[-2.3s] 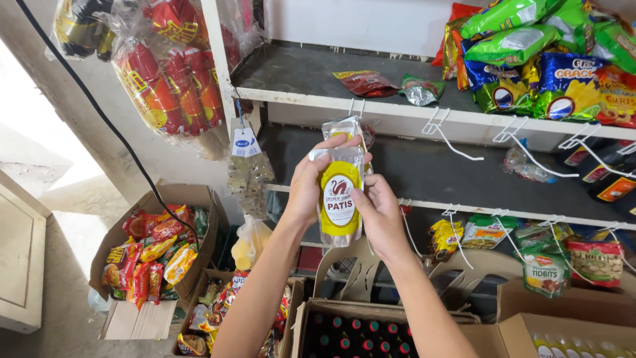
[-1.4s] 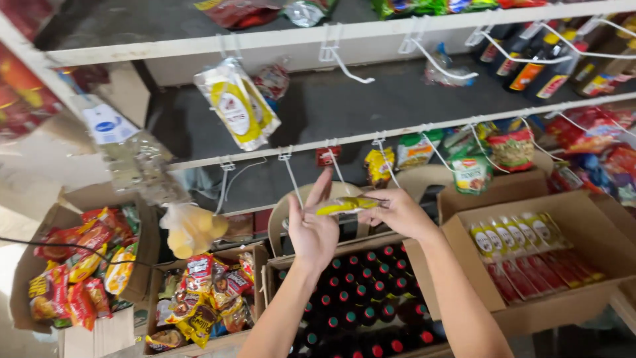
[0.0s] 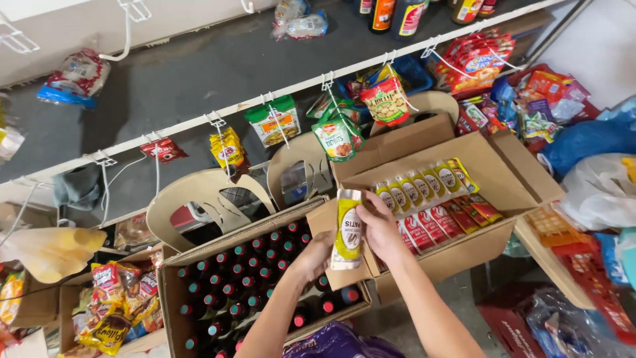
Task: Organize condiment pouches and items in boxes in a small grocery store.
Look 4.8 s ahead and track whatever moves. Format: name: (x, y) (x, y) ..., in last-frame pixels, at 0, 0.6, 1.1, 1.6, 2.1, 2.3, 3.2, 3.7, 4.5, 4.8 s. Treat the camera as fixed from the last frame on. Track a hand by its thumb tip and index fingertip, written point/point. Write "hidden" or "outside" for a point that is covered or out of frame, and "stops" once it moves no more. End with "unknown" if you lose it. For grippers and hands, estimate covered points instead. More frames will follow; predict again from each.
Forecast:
yellow Patis fish sauce pouch: (348, 230) (370, 240) (396, 222) (372, 209) (379, 205) (380, 202) (383, 193) (379, 199) (372, 210) (372, 210)
left hand: (336, 227)/(354, 234) (356, 210)/(363, 214) (388, 201)/(385, 205) (378, 206)/(358, 197) (381, 198)/(369, 186) (384, 198)/(374, 183) (390, 192)/(374, 178) (378, 201)/(374, 194) (197, 272)/(202, 257) (166, 282)/(172, 264)
right hand: (359, 207)/(358, 192) (372, 225)/(376, 211) (408, 217)/(408, 212) (389, 215)/(386, 203) (394, 212)/(384, 196) (395, 215)/(385, 196) (419, 213)/(405, 193) (380, 207)/(374, 196) (246, 245)/(238, 236) (218, 244)/(209, 235)

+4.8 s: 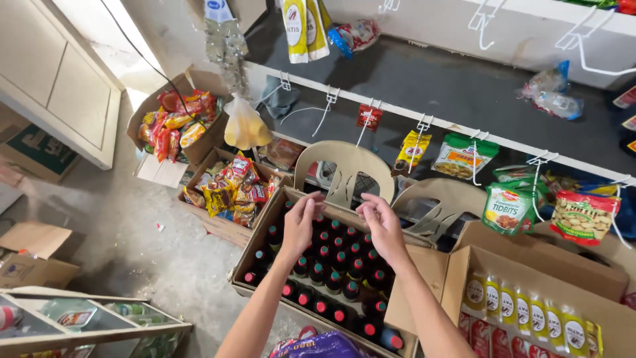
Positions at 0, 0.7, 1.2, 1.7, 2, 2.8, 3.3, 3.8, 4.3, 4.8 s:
yellow Patis fish sauce pouch: (294, 24) (294, 24) (290, 17) (291, 8) (296, 3) (273, 66) (292, 97) (352, 145) (403, 207) (385, 235)
left hand: (311, 202)/(320, 194) (274, 130)/(282, 120) (244, 9)/outside outside outside outside (251, 65)/(286, 86) (307, 124)/(338, 145) (382, 199)/(396, 198) (366, 204)/(377, 221)
right hand: (366, 207)/(362, 196) (334, 125)/(331, 115) (289, 38)/(303, 19) (303, 13)/(297, 9) (289, 26)/(287, 22) (265, 46)/(261, 45) (281, 80)/(278, 74) (357, 133)/(359, 128) (411, 216)/(414, 214) (430, 238)/(430, 235)

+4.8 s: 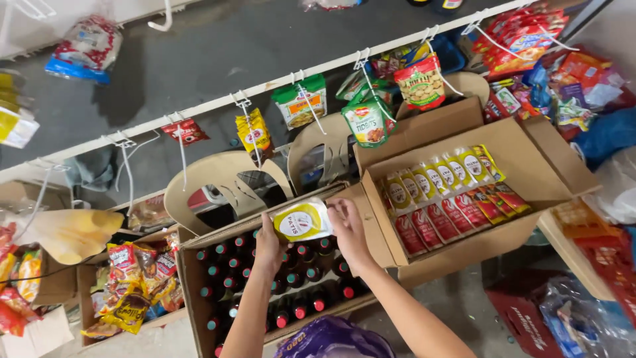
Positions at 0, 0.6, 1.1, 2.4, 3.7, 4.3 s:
yellow Patis fish sauce pouch: (301, 222) (314, 236) (356, 220) (388, 184) (387, 187) (400, 180)
left hand: (263, 214)/(285, 218) (307, 196)/(299, 190) (346, 191)/(353, 195) (390, 195)/(371, 183) (396, 197)/(390, 184) (373, 193)/(373, 184)
right hand: (331, 211)/(330, 204) (319, 226)/(317, 236) (360, 224)/(357, 218) (404, 185)/(407, 188) (406, 217)/(410, 222) (402, 187)/(404, 200)

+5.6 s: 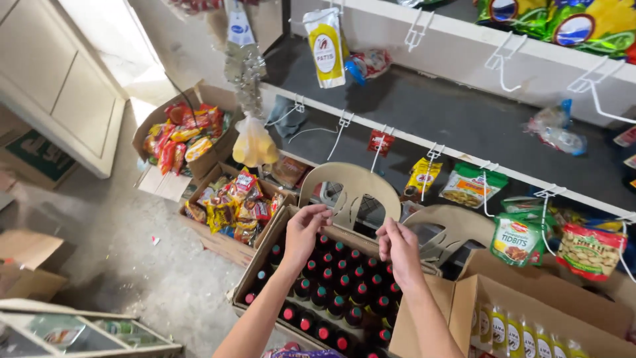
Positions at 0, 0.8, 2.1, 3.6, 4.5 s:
yellow Patis fish sauce pouch: (325, 49) (325, 49) (311, 48) (274, 76) (258, 84)
left hand: (319, 214)/(325, 207) (278, 102)/(267, 80) (309, 57)/(310, 48) (255, 37)/(276, 39) (236, 37)/(244, 49)
right hand: (391, 220)/(381, 234) (341, 95)/(336, 99) (312, 66)/(321, 58) (272, 96)/(288, 76) (256, 120)/(264, 100)

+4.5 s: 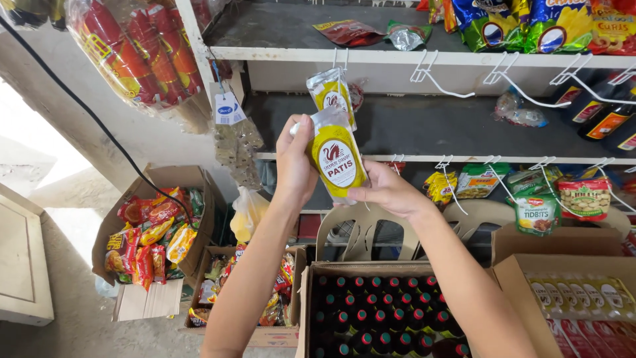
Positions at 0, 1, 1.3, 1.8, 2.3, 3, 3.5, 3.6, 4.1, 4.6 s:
yellow Patis fish sauce pouch: (336, 158) (506, 253) (535, 249) (547, 261) (574, 278) (619, 312) (553, 304) (543, 301) (524, 293) (526, 287)
left hand: (303, 119)/(313, 127) (511, 262)/(504, 248) (545, 255)/(532, 243) (541, 257)/(534, 253) (563, 264)/(558, 256) (597, 286)/(591, 285) (541, 286)/(536, 280) (530, 285)/(524, 277) (503, 292)/(499, 291) (512, 309)/(506, 291)
right hand: (348, 195)/(336, 171) (510, 216)/(506, 214) (554, 264)/(552, 262) (572, 287)/(571, 282) (585, 298)/(580, 288) (617, 318)/(607, 307) (551, 311)/(548, 295) (546, 311)/(544, 292) (542, 299)/(531, 288) (553, 295)/(547, 287)

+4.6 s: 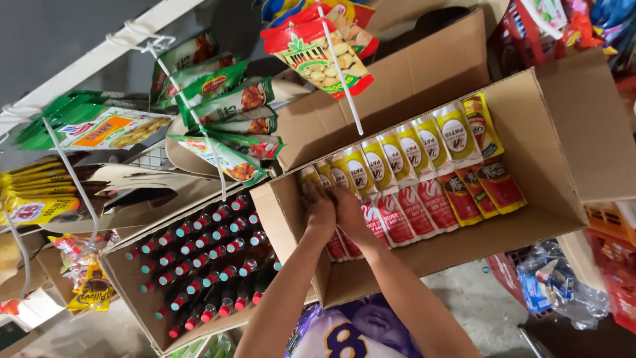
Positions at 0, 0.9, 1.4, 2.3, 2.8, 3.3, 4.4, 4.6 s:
yellow Patis fish sauce pouch: (316, 185) (285, 231) hidden hidden hidden hidden hidden hidden
left hand: (325, 201)/(316, 181) (298, 256)/(305, 241) (169, 299)/(180, 277) outside outside outside outside outside
right hand: (329, 198)/(323, 188) (326, 247)/(315, 242) (235, 283)/(220, 286) outside outside outside outside outside

